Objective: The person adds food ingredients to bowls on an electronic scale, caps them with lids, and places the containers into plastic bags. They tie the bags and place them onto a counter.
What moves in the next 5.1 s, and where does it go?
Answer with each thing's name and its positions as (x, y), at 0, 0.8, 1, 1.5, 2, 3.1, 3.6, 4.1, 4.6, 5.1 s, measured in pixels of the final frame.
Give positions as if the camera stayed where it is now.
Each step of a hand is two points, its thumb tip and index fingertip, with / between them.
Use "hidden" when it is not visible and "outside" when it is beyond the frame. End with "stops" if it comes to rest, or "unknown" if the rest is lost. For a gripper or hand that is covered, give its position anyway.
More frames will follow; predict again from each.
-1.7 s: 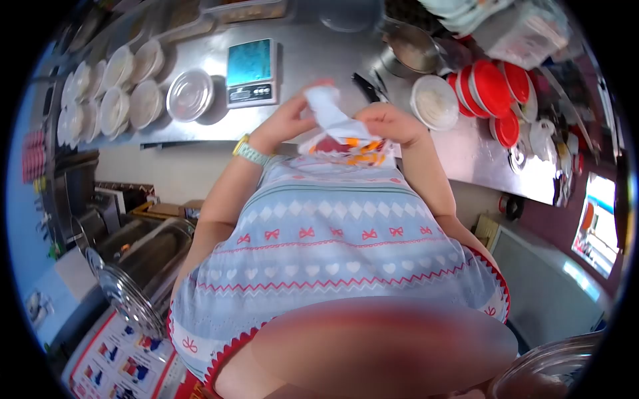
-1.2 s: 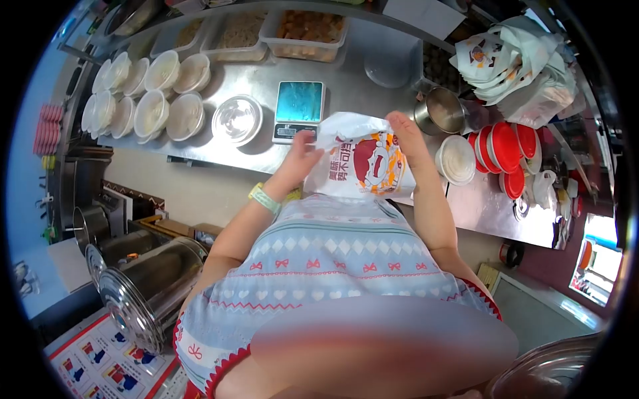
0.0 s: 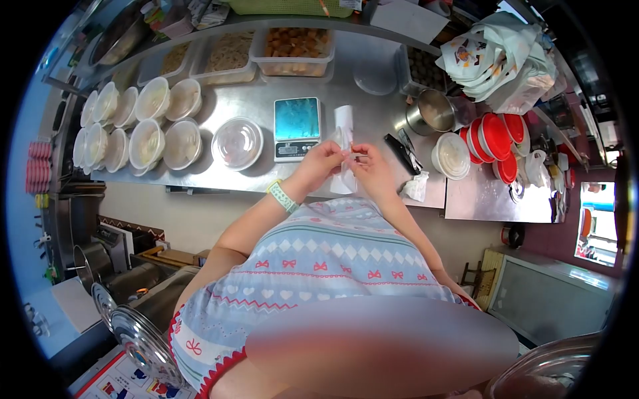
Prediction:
white printed plastic bag: (344, 145) (355, 149) (353, 179) (353, 166) (359, 162) (363, 151) (358, 166) (368, 146) stops
large round lidded food bowl: (238, 143) (238, 143) (238, 143) (238, 143) (238, 143) (238, 143) (238, 143) (238, 143) (265, 140) (386, 155)
left hand: (345, 154)/(345, 156) (314, 148)/(308, 135) (336, 163)/(347, 156) (332, 140)/(342, 140) (343, 165)/(348, 164) (350, 162)/(352, 161) (343, 163)/(350, 160) (221, 155)/(215, 152) (234, 151)/(235, 147) (354, 153)/(355, 152)
right hand: (351, 160)/(354, 152) (408, 159)/(408, 156) (376, 173)/(368, 171) (363, 171)/(359, 152) (375, 181)/(375, 169) (365, 176)/(363, 173) (368, 164)/(365, 158) (309, 137)/(304, 135) (293, 138)/(294, 142) (405, 165)/(402, 169)

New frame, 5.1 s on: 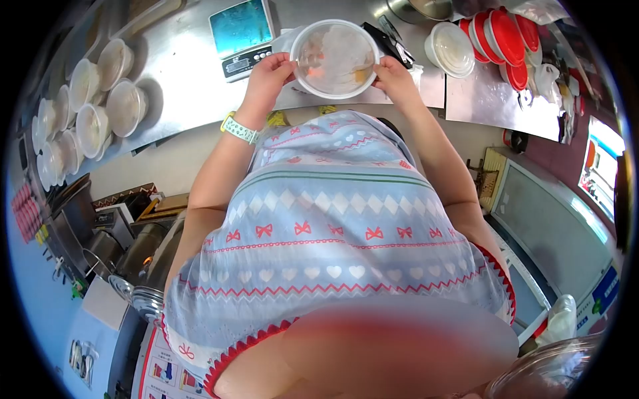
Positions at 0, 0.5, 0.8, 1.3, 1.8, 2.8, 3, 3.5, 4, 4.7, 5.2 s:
white printed plastic bag: (288, 45) (337, 61) (333, 61) (332, 67) (335, 60) (329, 48) (324, 50) (344, 71) stops
left hand: (292, 62)/(296, 59) (295, 66)/(282, 54) (334, 96)/(306, 47) (270, 50)/(268, 52) (269, 55)/(271, 58) (362, 68)/(365, 41) (361, 79)/(361, 46) (351, 396)/outside (265, 398)/outside (235, 309)/(223, 303) (244, 313)/(235, 307)
right hand: (372, 64)/(370, 69) (365, 62)/(367, 52) (354, 58)/(353, 37) (381, 46)/(378, 47) (383, 57)/(380, 40) (371, 38)/(367, 37) (370, 35)/(366, 38) (416, 51)/(410, 42) unknown

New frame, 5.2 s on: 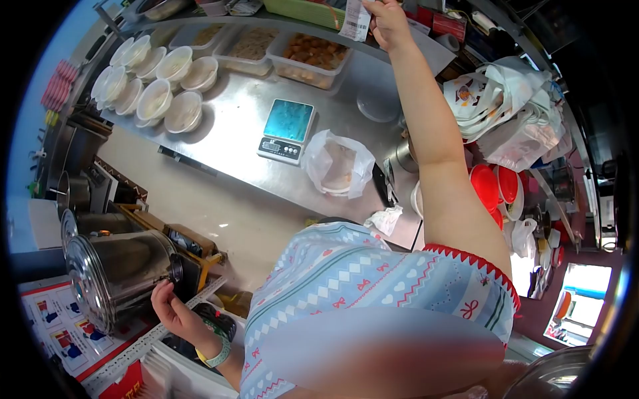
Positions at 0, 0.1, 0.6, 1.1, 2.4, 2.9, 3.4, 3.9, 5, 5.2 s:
white printed plastic bag: (338, 165) (338, 165) (338, 165) (338, 165) (338, 165) (338, 165) (309, 205) (312, 212) (295, 210) (305, 205)
small lidded tub of brown sauce: hidden hidden outside outside (188, 314) (250, 247) (282, 222) (278, 232) stops
rectangular box of rice: hidden hidden hidden hidden (320, 204) (324, 205) (288, 199) stops
left hand: (171, 298)/(169, 286) (172, 304)/(169, 292) (202, 380)/(199, 377) outside (191, 308)/(189, 305) (267, 223)/(272, 222) (287, 212)/(288, 204) (276, 193)/(277, 188) (271, 210)/(267, 200) (282, 216)/(277, 209)
right hand: (363, 1)/outside outside (296, 154)/(291, 137) (181, 353)/(181, 350) (357, 204)/(362, 189) (331, 208)/(340, 199) (345, 207)/(353, 206) (368, 226)/(366, 222) (302, 232)/(298, 233) (301, 224)/(298, 224)

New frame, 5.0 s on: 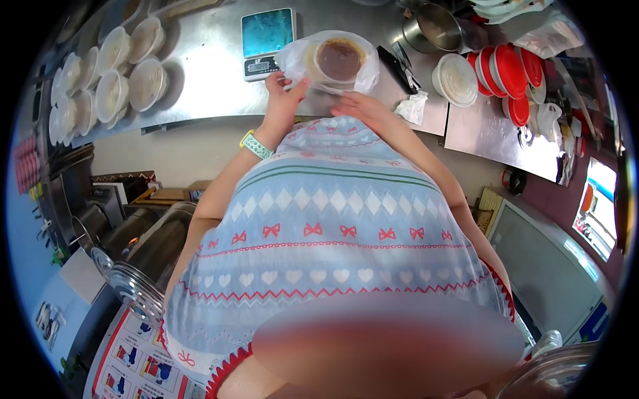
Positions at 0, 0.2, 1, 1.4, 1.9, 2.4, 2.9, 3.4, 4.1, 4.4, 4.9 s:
white printed plastic bag: (332, 64) (335, 61) (344, 55) (345, 59) (344, 56) (344, 44) (348, 47) (349, 45) (350, 29) stops
small lidded tub of brown sauce: (338, 61) (338, 61) (338, 61) (338, 61) (338, 61) (338, 61) (338, 61) (351, 39) (356, 36) stops
left hand: (304, 79)/(291, 75) (317, 82)/(306, 82) (333, 77)/(338, 79) (345, 93)/(344, 104) (353, 92)/(351, 89) (351, 84)/(350, 83) (338, 46)/(313, 30) (303, 25)/(302, 15) outside unknown
right hand: (345, 93)/(339, 99) (337, 89)/(333, 92) (347, 78)/(346, 82) (352, 87)/(351, 88) (353, 84)/(348, 88) (352, 89)/(348, 96) (374, 50)/(392, 40) (397, 37)/(389, 39) (426, 31)/(427, 23) (365, 24)/(361, 17) (394, 86)/(392, 77)

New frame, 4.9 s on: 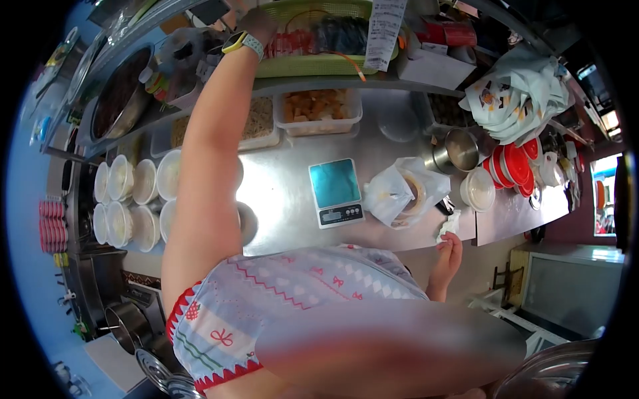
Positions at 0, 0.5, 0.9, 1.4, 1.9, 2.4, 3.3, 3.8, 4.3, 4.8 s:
white printed plastic bag: (405, 193) (405, 193) (405, 193) (405, 193) (405, 193) (408, 199) (418, 198) (423, 200) (413, 205) (410, 204)
small lidded tub of brown sauce: (410, 194) (410, 194) (410, 194) (410, 194) (410, 194) (410, 194) (410, 194) (410, 194) (418, 200) (421, 204)
wrapped chopsticks and spoon: hidden hidden hidden (422, 209) (453, 211) (419, 218) (407, 221) (419, 219) hidden hidden
left hand: (274, 25)/(266, 31) (324, 33)/(316, 35) (306, 24)/(304, 31) (403, 231)/(405, 205) (417, 228)/(412, 202) (382, 220)/(376, 217) (396, 217)/(393, 211) (406, 216)/(403, 209) (388, 205)/(386, 198) (414, 201)/(416, 196)
right hand: (449, 242)/(447, 234) (431, 241)/(426, 235) (439, 244)/(434, 238) (408, 224)/(408, 203) (454, 200)/(458, 190) (417, 223)/(412, 216) (415, 222)/(413, 211) (437, 215)/(440, 203) (451, 211)/(448, 206) (432, 188)/(430, 179)

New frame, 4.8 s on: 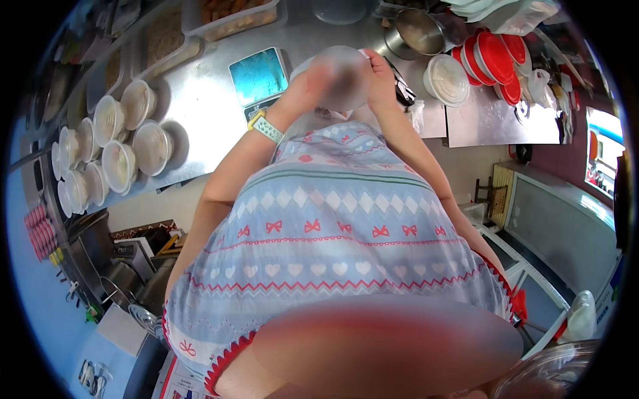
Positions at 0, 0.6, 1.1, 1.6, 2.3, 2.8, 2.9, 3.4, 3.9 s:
white printed plastic bag: (334, 85) (335, 104) (337, 93) (343, 94) (342, 93) (335, 91) stops
left hand: (331, 77)/(335, 71) (323, 75)/(333, 70) (331, 78)/(334, 60) (333, 82)/(330, 84) (333, 77)/(324, 82) (321, 76)/(312, 74) (324, 77)/(314, 74) (332, 68)/(332, 61) (330, 68)/(330, 59)
right hand: (359, 62)/(357, 52) (340, 72)/(336, 70) (342, 85)/(334, 69) (345, 75)/(340, 68) (350, 90)/(351, 87) (357, 91)/(360, 89) (358, 85)/(359, 85) (352, 77)/(352, 78) (351, 70)/(349, 72)

